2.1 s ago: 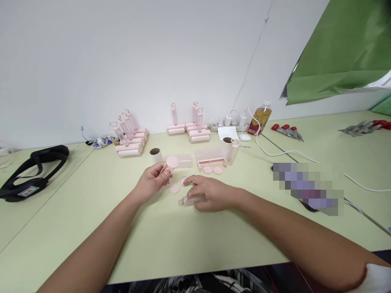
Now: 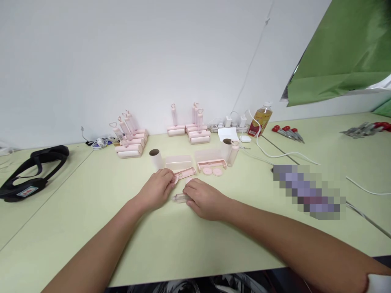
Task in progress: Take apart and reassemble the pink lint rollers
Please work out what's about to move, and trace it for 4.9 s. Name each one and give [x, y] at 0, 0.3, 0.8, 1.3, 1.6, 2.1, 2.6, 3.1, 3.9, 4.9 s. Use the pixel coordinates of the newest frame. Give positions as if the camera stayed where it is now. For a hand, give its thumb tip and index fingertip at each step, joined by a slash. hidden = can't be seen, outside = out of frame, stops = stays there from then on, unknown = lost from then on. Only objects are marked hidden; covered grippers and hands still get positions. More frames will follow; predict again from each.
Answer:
translucent roller handle: [184, 198] [186, 197] [183, 193] [184, 187] [186, 184] [181, 181] [182, 196] [178, 187] [155, 166] [159, 169]
pink handle cap with loop: hidden hidden hidden hidden hidden hidden [191, 194] [196, 186] [196, 180] [195, 178]
left hand: [174, 182]/[175, 187] [175, 185]/[177, 188] [173, 185]/[178, 187] [169, 181]/[178, 180] [169, 181]/[177, 181] [172, 183]/[176, 176] [188, 200]/[186, 200] [184, 191]/[182, 193] [160, 164]/[161, 164] [159, 171]/[157, 160]
right hand: [189, 201]/[187, 200] [192, 200]/[191, 201] [188, 199]/[186, 197] [188, 193]/[185, 184] [188, 191]/[186, 182] [187, 185]/[193, 192] [185, 191]/[192, 203] [190, 189]/[200, 198] [194, 184]/[207, 189] [197, 178]/[201, 179]

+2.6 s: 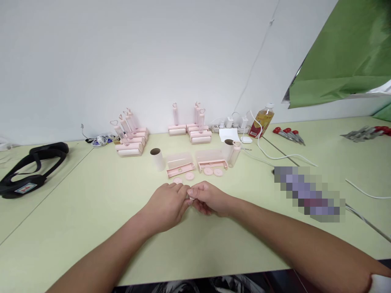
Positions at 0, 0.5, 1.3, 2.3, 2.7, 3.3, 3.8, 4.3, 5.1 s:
translucent roller handle: [183, 195] [178, 187] [156, 165] [160, 168] stops
pink handle cap with loop: [192, 194] [197, 186] [197, 180] [196, 178] [196, 179] [196, 179] [195, 178] [195, 178] [190, 179]
left hand: [189, 200]/[186, 200] [185, 190]/[183, 193] [161, 163]/[162, 163] [160, 170]/[158, 159] [161, 170]/[162, 157] [161, 168]/[158, 158] [178, 186]/[176, 183] [178, 184]/[177, 171] [177, 184]/[180, 182]
right hand: [186, 190]/[193, 203] [192, 189]/[201, 198] [194, 184]/[208, 190] [198, 178]/[202, 179] [198, 178]/[202, 182] [199, 178]/[196, 166] [194, 181]/[192, 165] [195, 182]/[192, 168] [195, 182]/[191, 172]

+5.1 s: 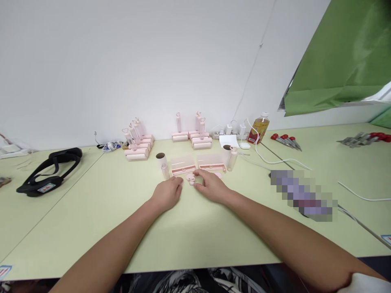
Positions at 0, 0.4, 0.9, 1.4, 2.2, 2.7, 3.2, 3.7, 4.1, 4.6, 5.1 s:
right hand: [197, 184]/[193, 175] [196, 185]/[192, 174] [194, 183]/[192, 176] [194, 182]/[195, 179] [196, 183]/[202, 183] [208, 200]/[207, 194] [321, 198]/[314, 180] [300, 179]/[284, 171] [329, 190]/[313, 185] [329, 195]/[318, 192] [339, 208]/[326, 204]

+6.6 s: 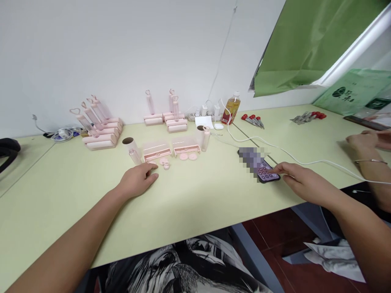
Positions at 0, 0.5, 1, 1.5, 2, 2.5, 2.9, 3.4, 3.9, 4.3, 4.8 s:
right hand: [283, 177]/[273, 175] [280, 177]/[271, 173] [280, 174]/[271, 169] [278, 174]/[270, 173] [274, 168]/[265, 166] [283, 171]/[272, 167] [278, 171]/[270, 164] [271, 173]/[268, 159] [277, 169]/[269, 159] [277, 169]/[270, 161] [277, 169]/[271, 165]

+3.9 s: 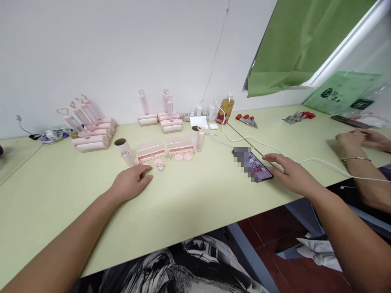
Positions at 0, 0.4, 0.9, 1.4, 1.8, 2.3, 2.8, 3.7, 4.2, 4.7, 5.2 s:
right hand: [270, 168]/[262, 159] [270, 168]/[263, 160] [271, 169]/[264, 164] [270, 169]/[264, 164] [272, 169]/[265, 164] [268, 167]/[261, 161] [256, 170]/[254, 159] [265, 165]/[258, 156] [266, 163]/[259, 155] [266, 165]/[256, 158] [266, 173]/[261, 159]

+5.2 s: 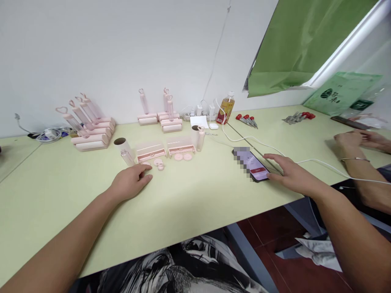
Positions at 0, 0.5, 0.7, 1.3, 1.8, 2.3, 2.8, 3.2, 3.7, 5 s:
right hand: [266, 173]/[261, 159] [262, 172]/[258, 158] [262, 172]/[258, 159] [261, 169]/[256, 157] [265, 165]/[257, 158] [264, 167]/[257, 158] [264, 167]/[256, 158] [265, 165]/[256, 157] [261, 167]/[252, 159] [258, 169]/[248, 163]

